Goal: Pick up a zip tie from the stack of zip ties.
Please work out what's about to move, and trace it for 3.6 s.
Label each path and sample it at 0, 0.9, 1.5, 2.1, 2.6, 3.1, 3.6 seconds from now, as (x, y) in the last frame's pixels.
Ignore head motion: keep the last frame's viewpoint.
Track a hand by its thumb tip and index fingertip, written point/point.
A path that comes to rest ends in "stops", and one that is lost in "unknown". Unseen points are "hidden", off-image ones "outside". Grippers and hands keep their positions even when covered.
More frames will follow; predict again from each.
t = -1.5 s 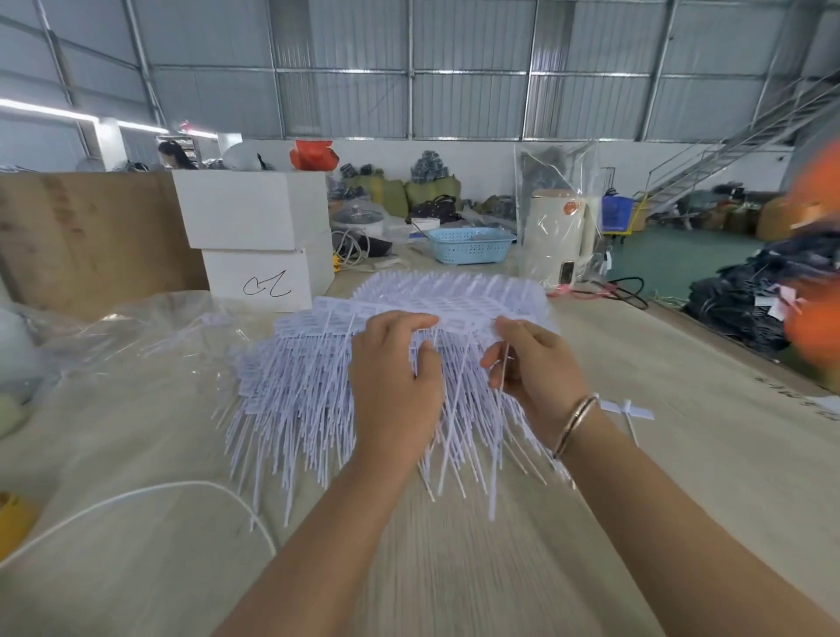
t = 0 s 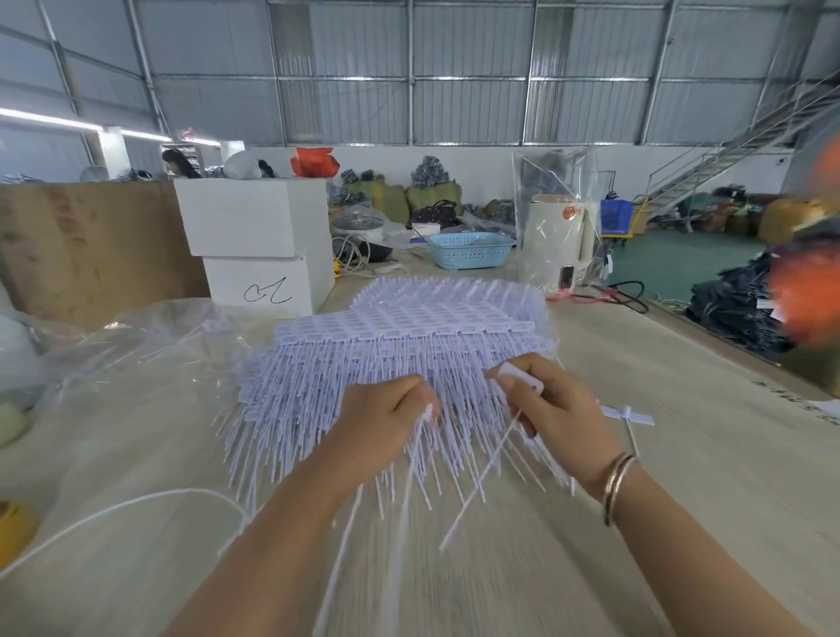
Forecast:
short strip of white zip ties: (409, 427) (420, 452) (407, 443) (413, 456) (412, 453) stops
single white zip tie: (505, 433) (490, 529) (490, 529) (490, 529) (508, 541) (490, 509) (495, 514)
single white zip tie: hidden (462, 518) (465, 512) (516, 538) (526, 554) (498, 493) (507, 517)
left hand: (423, 385)/(441, 417) (434, 420)/(434, 444) (438, 410)/(439, 443) (431, 444)/(441, 464) (430, 443)/(440, 458) stops
right hand: (495, 372)/(493, 390) (433, 461)/(444, 494) (449, 437)/(449, 460) (477, 467)/(481, 457) (485, 509)/(470, 507) (505, 465)/(496, 459) (525, 465)/(506, 463)

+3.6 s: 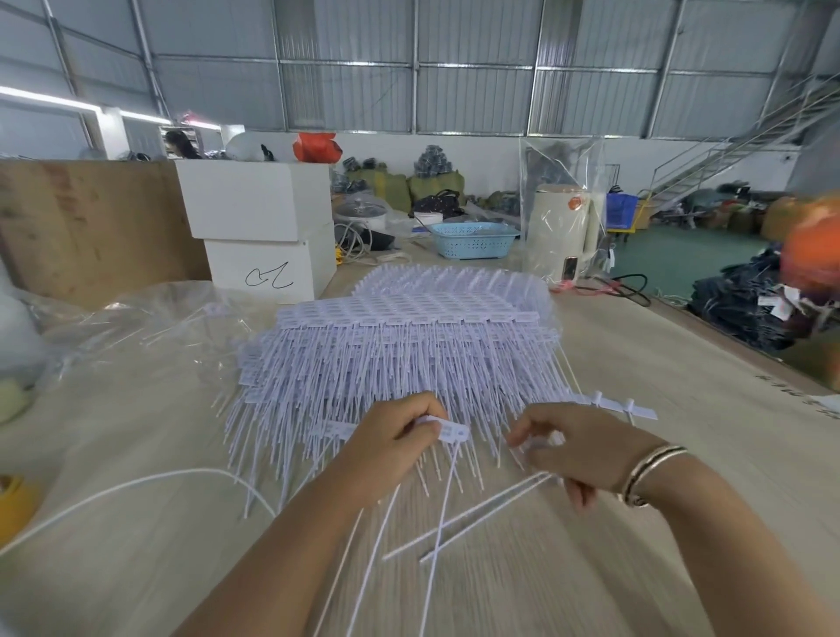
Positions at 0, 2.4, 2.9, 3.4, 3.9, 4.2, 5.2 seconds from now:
short strip of white zip ties: (413, 432) (399, 445) (422, 451) (417, 447) (433, 454) (439, 455) (409, 436)
single white zip tie: (499, 498) (197, 461) stops
single white zip tie: (509, 502) (193, 490) stops
left hand: (436, 422)/(441, 440) (411, 430)/(418, 450) (440, 437)/(437, 459) (422, 412)/(431, 438) (425, 437)/(458, 390) (418, 426)/(454, 394) (413, 408)/(411, 451)
right hand: (528, 451)/(509, 449) (379, 327)/(375, 345) (421, 465)/(433, 488) (431, 436)/(426, 461) (430, 442)/(456, 444) (433, 451)/(461, 470) (451, 407)/(459, 431)

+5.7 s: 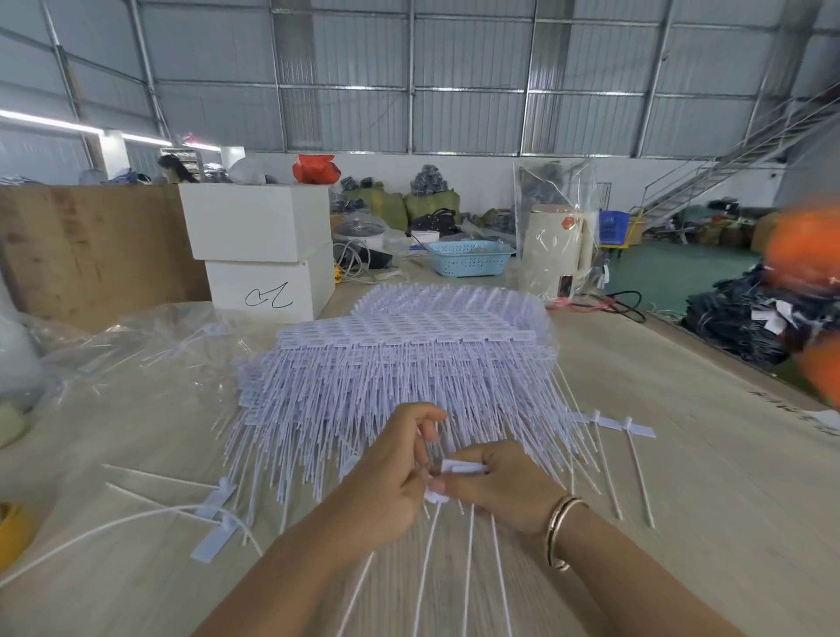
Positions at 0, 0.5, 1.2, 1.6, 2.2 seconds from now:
short strip of white zip ties: (446, 483) (451, 468) (449, 456) (456, 449) (465, 463)
left hand: (422, 462)/(453, 418) (439, 453)/(417, 481) (423, 438)/(417, 470) (430, 459)/(432, 477) (438, 462)/(442, 478)
right hand: (424, 482)/(451, 499) (425, 482)/(427, 497) (430, 460)/(446, 477) (437, 455)/(458, 460) (450, 482)/(475, 480)

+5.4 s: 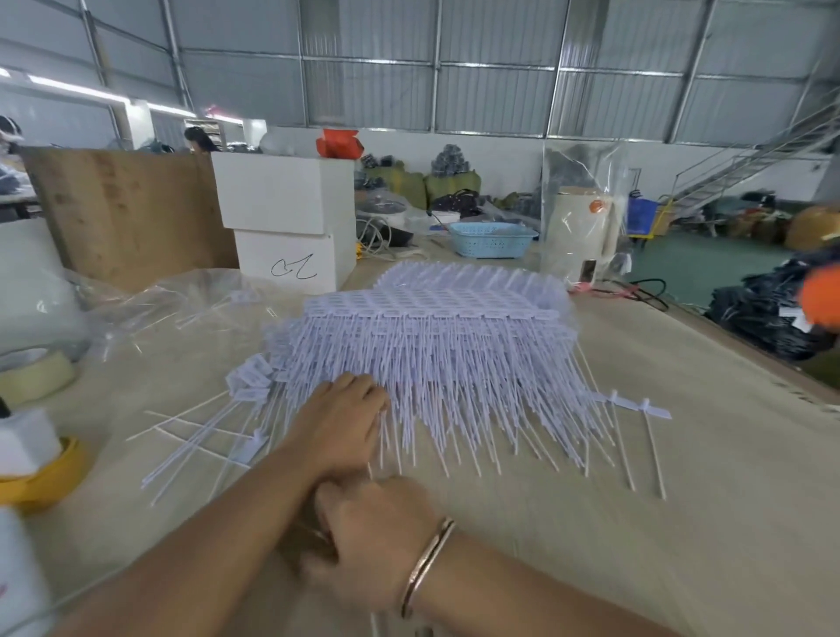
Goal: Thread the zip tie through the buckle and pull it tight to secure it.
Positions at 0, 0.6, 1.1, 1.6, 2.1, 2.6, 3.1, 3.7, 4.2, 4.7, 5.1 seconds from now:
long strip of white zip ties: hidden hidden (431, 311) (418, 313) (424, 300) (435, 266) (444, 351) (415, 344) (417, 357) (417, 362) (415, 365)

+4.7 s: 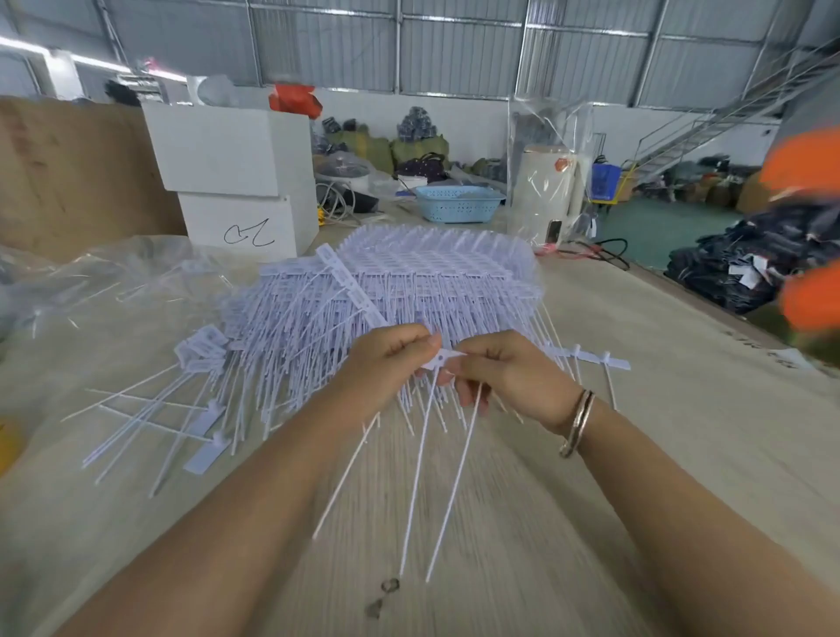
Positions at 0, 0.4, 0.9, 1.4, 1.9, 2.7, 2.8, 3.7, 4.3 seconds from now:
long strip of white zip ties: (381, 323) (379, 326) (363, 302) (371, 316) (372, 315) (383, 317) (382, 316) (378, 320) (372, 319)
small bunch of white zip ties: hidden hidden (475, 381) (502, 415) (509, 423) (481, 399) (479, 397) (501, 421) (495, 416)
left hand: (447, 337)/(435, 369) (441, 343)/(437, 373) (398, 309)/(403, 341) (436, 361)/(446, 329) (437, 343)/(434, 371) (462, 327)/(484, 340) (453, 323)/(477, 345) (461, 359)/(482, 337) (449, 346)/(449, 362)
right hand: (444, 360)/(443, 386) (437, 362)/(443, 390) (473, 315)/(453, 326) (437, 369)/(450, 385) (436, 375)/(449, 405) (459, 346)/(480, 377) (456, 343)/(482, 376) (448, 357)/(442, 386) (438, 360)/(439, 385)

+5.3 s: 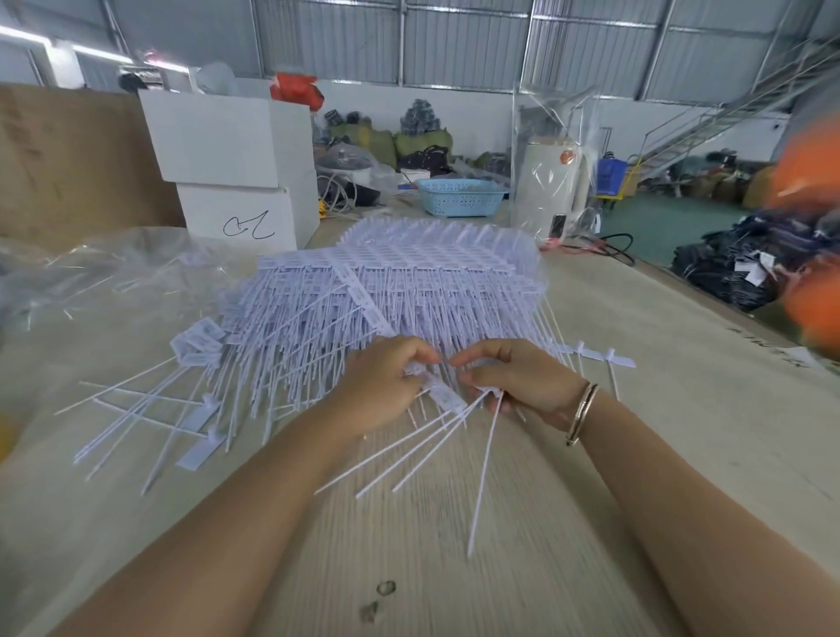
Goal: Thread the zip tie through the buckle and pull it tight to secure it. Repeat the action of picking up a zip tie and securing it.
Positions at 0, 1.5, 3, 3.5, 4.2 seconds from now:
long strip of white zip ties: (374, 317) (373, 314) (370, 306) (402, 322) (397, 335)
small bunch of white zip ties: (475, 410) (461, 427) stops
left hand: (427, 372)/(443, 357) (443, 341)/(435, 360) (400, 350)/(430, 339) (430, 334)/(446, 335) (415, 321)/(418, 340)
right hand: (458, 375)/(449, 366) (433, 362)/(429, 387) (444, 357)/(435, 360) (452, 357)/(462, 368) (438, 344)/(447, 366)

